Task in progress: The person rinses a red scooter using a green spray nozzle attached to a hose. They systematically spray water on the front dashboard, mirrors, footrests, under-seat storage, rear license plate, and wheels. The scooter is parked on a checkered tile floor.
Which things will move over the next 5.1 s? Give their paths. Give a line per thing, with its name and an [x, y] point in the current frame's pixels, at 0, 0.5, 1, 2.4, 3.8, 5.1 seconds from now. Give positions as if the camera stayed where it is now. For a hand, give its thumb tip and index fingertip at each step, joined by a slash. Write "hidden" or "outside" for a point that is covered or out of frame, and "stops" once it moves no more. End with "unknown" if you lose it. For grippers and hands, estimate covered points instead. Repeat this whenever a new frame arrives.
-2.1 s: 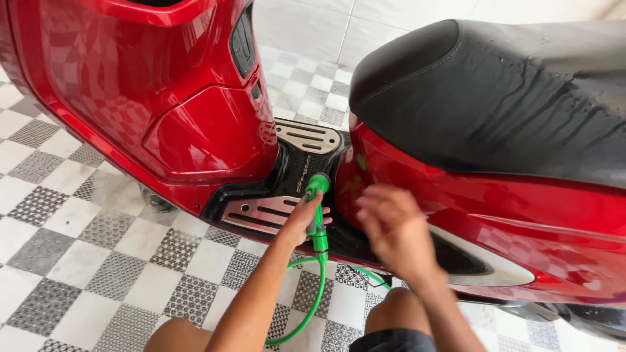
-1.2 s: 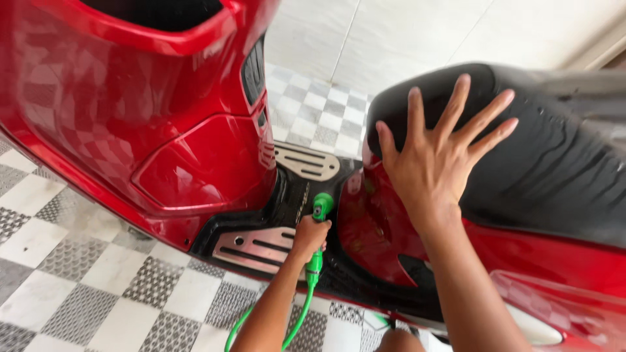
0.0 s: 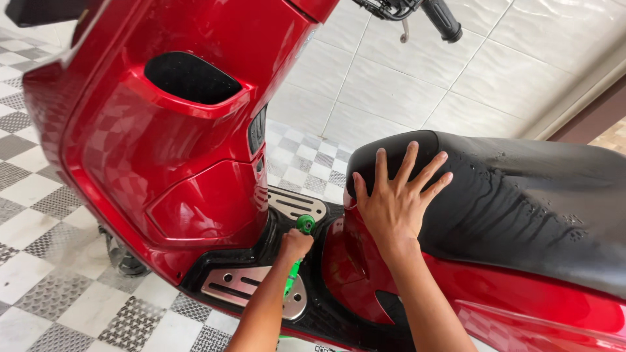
green spray nozzle with hose: [304, 230] [294, 229] [258, 262] [286, 195] [279, 178] [289, 137]
left hand: [302, 240]/[304, 244] [295, 242]/[293, 241] [260, 281]/[260, 289] [286, 217]/[281, 215] [279, 201]/[270, 195] [290, 156]/[276, 154]
right hand: [355, 177]/[383, 154] [362, 176]/[388, 153] [366, 175]/[393, 152] [372, 175]/[396, 153] [372, 178]/[397, 156] [369, 180]/[393, 157]

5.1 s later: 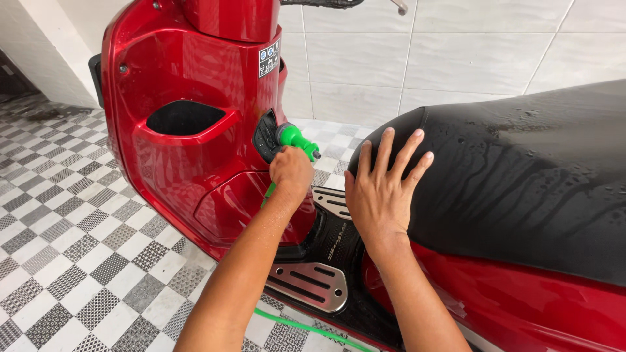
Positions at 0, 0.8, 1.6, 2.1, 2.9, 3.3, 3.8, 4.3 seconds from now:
green spray nozzle with hose: [297, 143] [284, 137] [283, 140] [277, 237] [204, 328] [217, 309] [210, 287] [227, 200]
red scooter storage compartment lid: [240, 205] [240, 205] [240, 205] [240, 205] [274, 201] [271, 205] [313, 204] [326, 197]
left hand: [298, 160]/[290, 160] [282, 154]/[279, 155] [285, 162]/[282, 162] [283, 266]/[266, 250] [217, 350]/[202, 335] [227, 335]/[213, 320] [215, 316]/[204, 318] [228, 225]/[217, 236]
right hand: [349, 173]/[370, 145] [348, 173]/[369, 148] [348, 174]/[368, 148] [328, 178]/[328, 171] [300, 158]/[304, 160] [296, 160]/[308, 163] [338, 191]/[336, 193] [326, 278]/[336, 265]

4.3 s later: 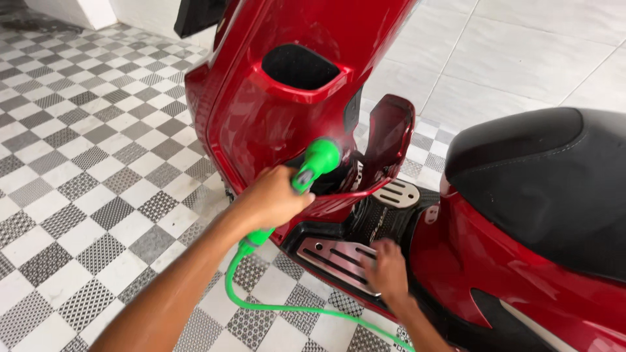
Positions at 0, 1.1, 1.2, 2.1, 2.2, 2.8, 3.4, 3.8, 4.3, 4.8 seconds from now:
green spray nozzle with hose: [312, 168] [362, 147] [367, 142] [316, 160] [302, 158] [260, 192] [257, 198] [265, 196] [296, 182] [304, 190]
red scooter storage compartment lid: [374, 181] [374, 181] [374, 181] [374, 181] [374, 181] [374, 181] [341, 190] [338, 185] [368, 180] [381, 204]
left hand: [310, 195]/[296, 205] [359, 164]/[351, 169] [366, 159]/[359, 162] [319, 180]/[309, 181] [306, 180]/[296, 180] [266, 216]/[255, 221] [264, 220]/[257, 223] [270, 219]/[266, 219] [296, 206]/[295, 209] [304, 211]/[304, 213]
right hand: [361, 257]/[373, 246] [353, 269]/[366, 250] [353, 268]/[366, 250] [359, 271]/[371, 251] [360, 271]/[372, 250] [369, 254]/[382, 240] [325, 222]/[322, 216] [319, 221]/[321, 204] [332, 146]/[330, 169] [349, 165]/[350, 185]

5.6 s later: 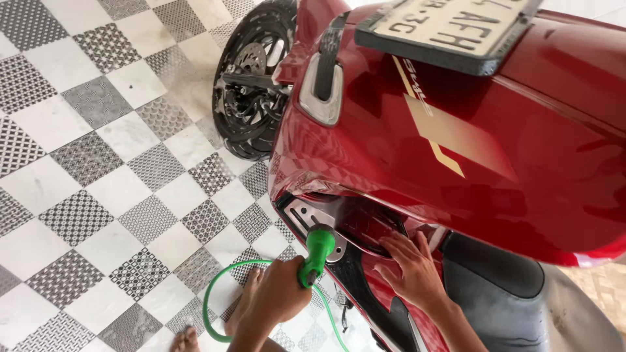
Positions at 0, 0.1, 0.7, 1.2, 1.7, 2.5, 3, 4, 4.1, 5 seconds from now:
green spray nozzle with hose: [316, 254] [314, 254] [307, 252] [331, 245] [366, 270] [361, 253] [307, 326] hidden hidden hidden
red scooter storage compartment lid: [372, 227] [365, 223] [357, 223] [366, 225] [368, 219] [361, 200] [353, 213] hidden hidden hidden
left hand: [301, 283]/[303, 284] [298, 285]/[300, 289] [293, 287]/[296, 283] [314, 282]/[321, 278] [351, 301]/[354, 302] [356, 287]/[351, 288] outside unknown
right hand: [376, 266]/[380, 242] [378, 234]/[362, 221] [299, 184]/[302, 182] [345, 198]/[331, 193] [403, 220]/[397, 217] [389, 194]/[382, 184] [391, 304]/[298, 284] unknown

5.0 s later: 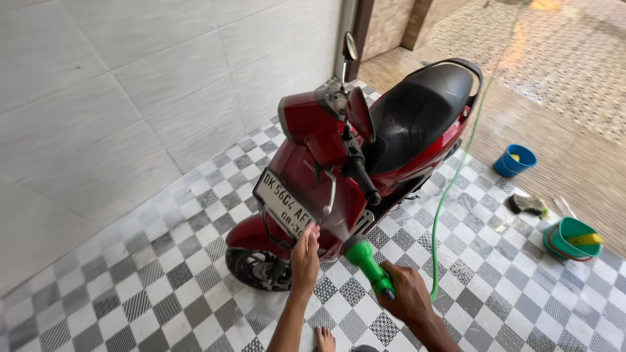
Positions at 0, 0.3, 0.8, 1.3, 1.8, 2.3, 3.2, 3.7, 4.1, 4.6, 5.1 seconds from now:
green spray nozzle with hose: [368, 264] [353, 237] [351, 252] [376, 276] [426, 279] [449, 276] [392, 265] [363, 259] [328, 219] [294, 229] [273, 252]
left hand: [312, 234]/[313, 222] [325, 190]/[343, 191] [335, 185]/[351, 187] [375, 201]/[383, 216] [404, 204]/[405, 212] [421, 197]/[410, 200] [360, 205]/[364, 207] [338, 203]/[317, 188] [310, 223]/[303, 202] [286, 235]/[290, 222] [258, 228]/[276, 225]
right hand: [378, 283]/[376, 273] [357, 257]/[360, 253] [346, 270]/[348, 267] [366, 283]/[369, 296] [418, 291]/[429, 307] [441, 287]/[453, 303] [387, 278]/[392, 283] [361, 272]/[366, 278] [327, 237]/[337, 237] [291, 246]/[302, 244] [277, 270]/[282, 268]

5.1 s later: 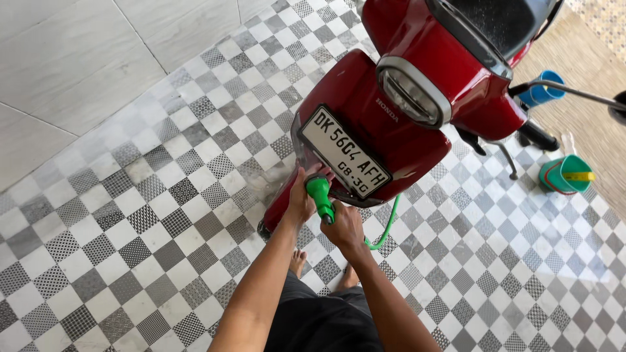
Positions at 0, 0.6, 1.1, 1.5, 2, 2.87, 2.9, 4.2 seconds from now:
green spray nozzle with hose: [321, 198] [316, 165] [317, 171] [323, 174] [343, 209] [369, 230] [370, 231] [368, 240]
left hand: [299, 167]/[319, 164] [301, 144]/[303, 139] [303, 133]/[309, 136] [304, 139]/[314, 142] [313, 166]/[331, 169] [358, 193]/[354, 189] [360, 194]/[355, 190] [360, 204]/[371, 209]
right hand: [326, 217]/[331, 215] [322, 183]/[326, 186] [318, 187]/[324, 187] [321, 188]/[328, 191] [344, 225]/[349, 226] [371, 253]/[375, 249] [372, 255]/[377, 250] [369, 262]/[373, 257]

